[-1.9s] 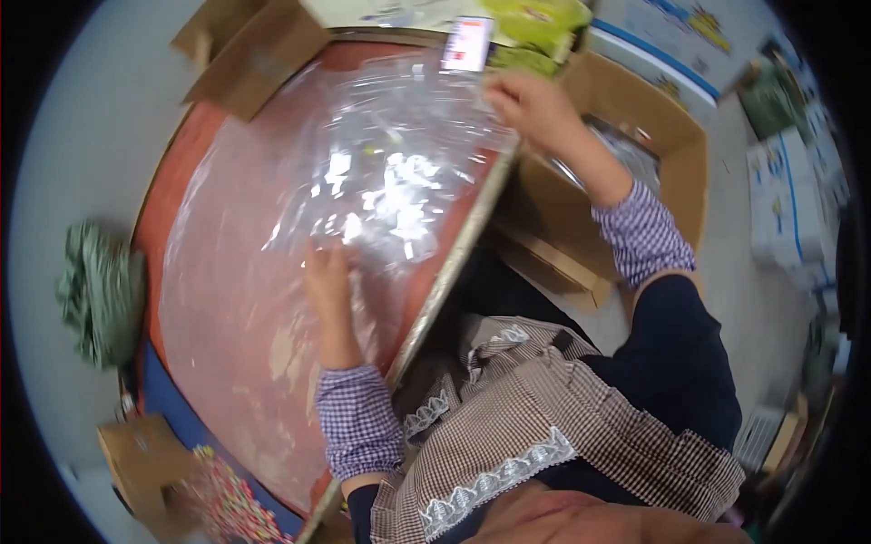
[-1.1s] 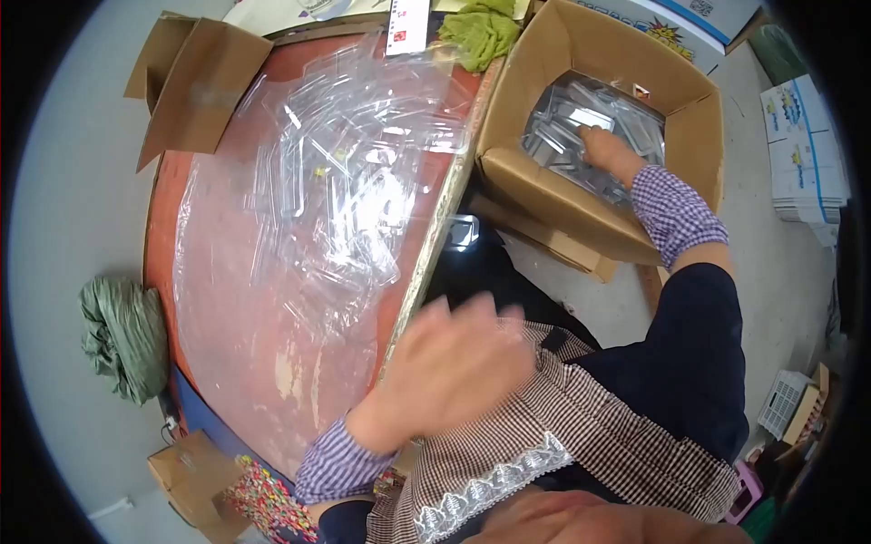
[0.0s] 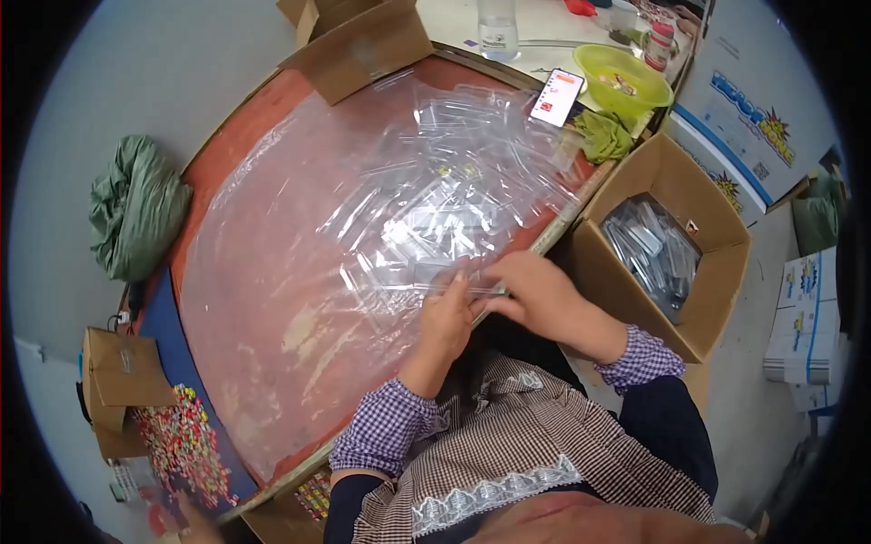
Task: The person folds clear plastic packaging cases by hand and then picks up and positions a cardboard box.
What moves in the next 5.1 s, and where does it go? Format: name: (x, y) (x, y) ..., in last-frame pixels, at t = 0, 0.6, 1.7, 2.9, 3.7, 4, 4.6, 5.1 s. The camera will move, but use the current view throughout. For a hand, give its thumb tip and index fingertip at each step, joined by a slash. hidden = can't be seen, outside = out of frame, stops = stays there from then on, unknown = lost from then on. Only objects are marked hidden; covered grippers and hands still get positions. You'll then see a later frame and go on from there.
clear plastic packaging case: (460, 282) (415, 271) (388, 267) (390, 267) (403, 270) (383, 266) hidden hidden
left hand: (471, 277)/(477, 262) (442, 295)/(445, 282) (410, 276)/(411, 274) (401, 273)/(398, 260) (409, 275)/(408, 261) (385, 263)/(388, 253) (395, 269)/(377, 251) (398, 271)/(398, 258)
right hand: (500, 288)/(497, 267) (448, 297)/(451, 299) (419, 277)/(423, 282) (437, 156)/(436, 143) (423, 260)/(425, 256) (426, 139)/(416, 126) (373, 155)/(361, 157) (375, 158)/(365, 160)

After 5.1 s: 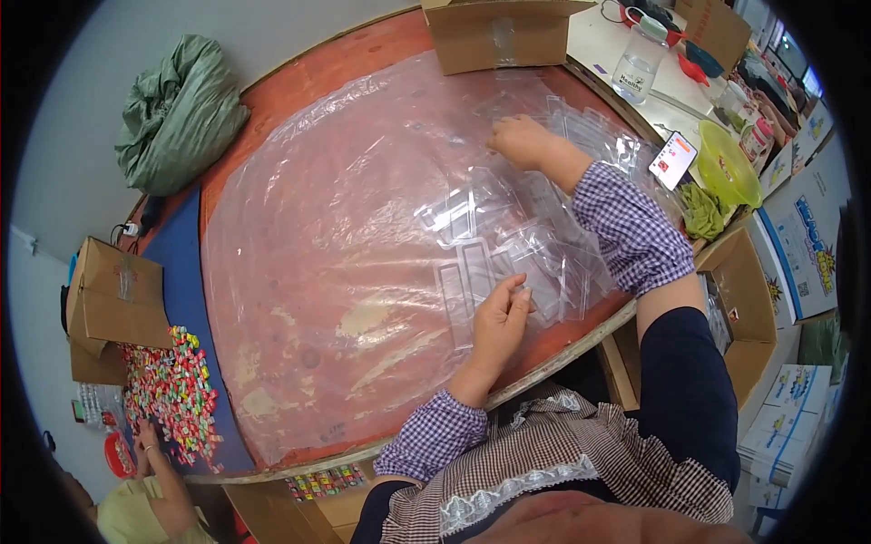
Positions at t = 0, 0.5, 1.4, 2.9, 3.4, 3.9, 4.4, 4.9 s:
clear plastic packaging case: hidden (545, 239) (705, 307) hidden hidden hidden hidden hidden
clear plastic packaging case: hidden hidden hidden (531, 323) (517, 306) (518, 304) (529, 311) (520, 315)
left hand: (526, 293)/(523, 277) (532, 302)/(533, 290) (566, 322)/(544, 286) (553, 342)/(551, 322) (540, 321)/(533, 298) (541, 323)/(534, 306) (544, 334)/(540, 310) (540, 321)/(533, 294)
right hand: (509, 155)/(494, 152) (578, 221)/(572, 216) (699, 320)/(698, 310) (568, 346)/(562, 343) (588, 273)/(589, 259) (578, 301)/(576, 291) (557, 347)/(548, 337) (601, 294)/(604, 279)

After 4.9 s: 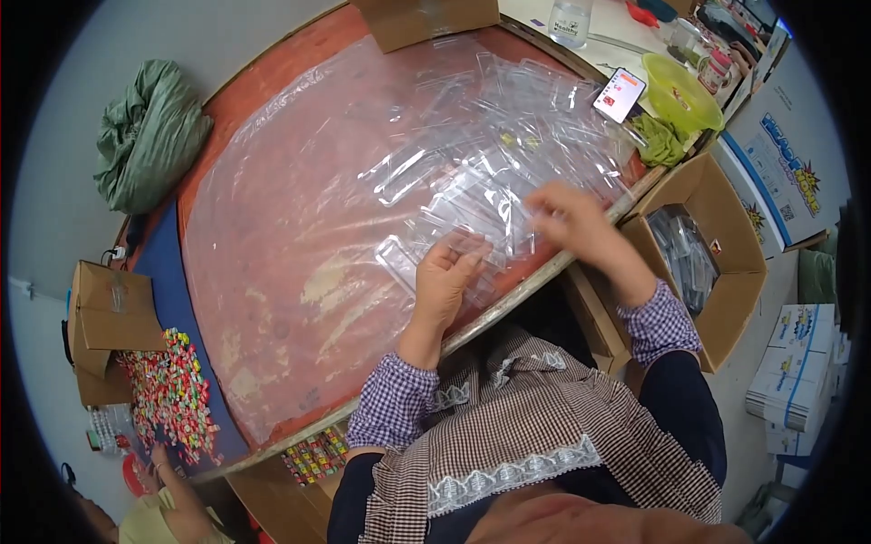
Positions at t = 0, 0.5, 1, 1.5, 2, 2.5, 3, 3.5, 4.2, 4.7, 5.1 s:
clear plastic packaging case: (456, 252) (480, 239) (684, 224) hidden hidden hidden hidden hidden hidden hidden hidden
clear plastic packaging case: hidden hidden hidden hidden (522, 276) (475, 261) (443, 246) (459, 244) (465, 252) (458, 250) (471, 261)
left hand: (475, 254)/(469, 230) (469, 252)/(460, 232) (444, 226)/(422, 199) (476, 236)/(465, 208) (546, 279)/(543, 253) (492, 278)/(490, 245) (472, 259)/(463, 236) (479, 267)/(473, 241) (477, 267)/(466, 239) (476, 263)/(465, 238) (485, 270)/(474, 238)
right hand: (535, 219)/(535, 202) (508, 247)/(508, 241) (696, 229)/(701, 226) (720, 261)/(720, 263) (564, 293)/(557, 280) (509, 292)/(506, 279) (533, 154)/(532, 145) (496, 267)/(495, 266) (495, 277)/(490, 269) (535, 196)/(536, 184) (499, 285)/(494, 272)

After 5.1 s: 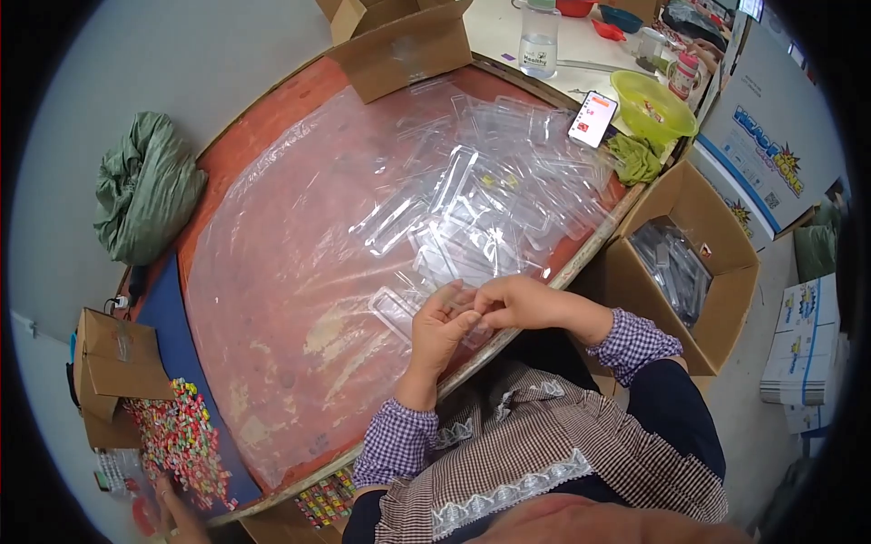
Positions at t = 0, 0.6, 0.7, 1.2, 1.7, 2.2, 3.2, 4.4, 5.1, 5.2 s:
taped brown cardboard box with white label: (693, 378) (693, 378) (693, 378) (693, 378) (693, 378) (693, 378) (693, 378) (676, 414) (669, 415) (668, 415)
clear plastic packaging case: (460, 305) (457, 304) (463, 304) (486, 272) hidden hidden hidden hidden hidden hidden
left hand: (474, 312)/(461, 282) (464, 301)/(454, 278) (469, 303)/(458, 279) (467, 301)/(452, 273) (490, 375)/(487, 339) (467, 361)/(479, 341) (679, 378)/(683, 376) (675, 349)/(666, 352) (661, 347)/(654, 351) (661, 346)/(654, 351)
right hand: (488, 324)/(483, 312) (535, 221)/(538, 211) (499, 294)/(496, 279) (508, 253)/(509, 248) (553, 385)/(547, 367) (577, 402)/(575, 386) (646, 463)/(648, 459) (673, 464)/(665, 468) stops

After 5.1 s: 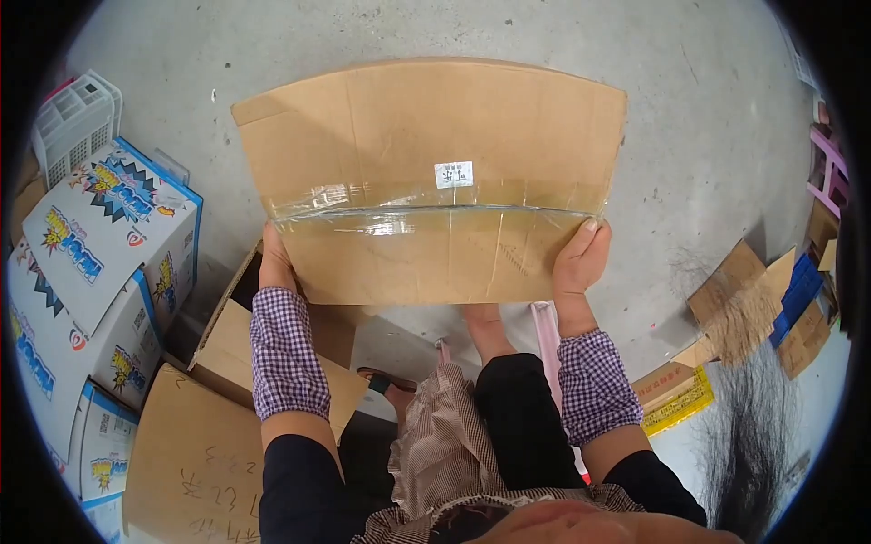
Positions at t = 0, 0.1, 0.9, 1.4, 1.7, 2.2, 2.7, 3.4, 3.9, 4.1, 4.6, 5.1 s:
taped brown cardboard box with white label: (434, 188) (433, 190) (455, 249) (438, 305) (434, 313) (433, 310) (434, 302) (434, 297) (428, 291) (429, 293) (436, 292) (462, 426)
left hand: (278, 201)/(294, 199) (276, 205)/(294, 200) (286, 266)/(323, 247) (303, 353)/(325, 333) (301, 351)/(322, 333) (290, 337)/(317, 322) (289, 331)/(318, 319) (297, 333)/(315, 317) (295, 324)/(314, 308) (293, 315)/(312, 301) (312, 314)/(330, 301) (294, 430)/(321, 406)
right hand: (591, 222)/(594, 216) (593, 224)/(595, 219) (640, 214)/(624, 213) (610, 254)/(606, 261) (619, 239)/(618, 237) (596, 266)/(596, 268) (595, 269)/(597, 276) (599, 277)/(598, 284) (604, 274)/(597, 288) (606, 272)/(596, 289) (612, 271)/(593, 280) (685, 440)/(681, 415)

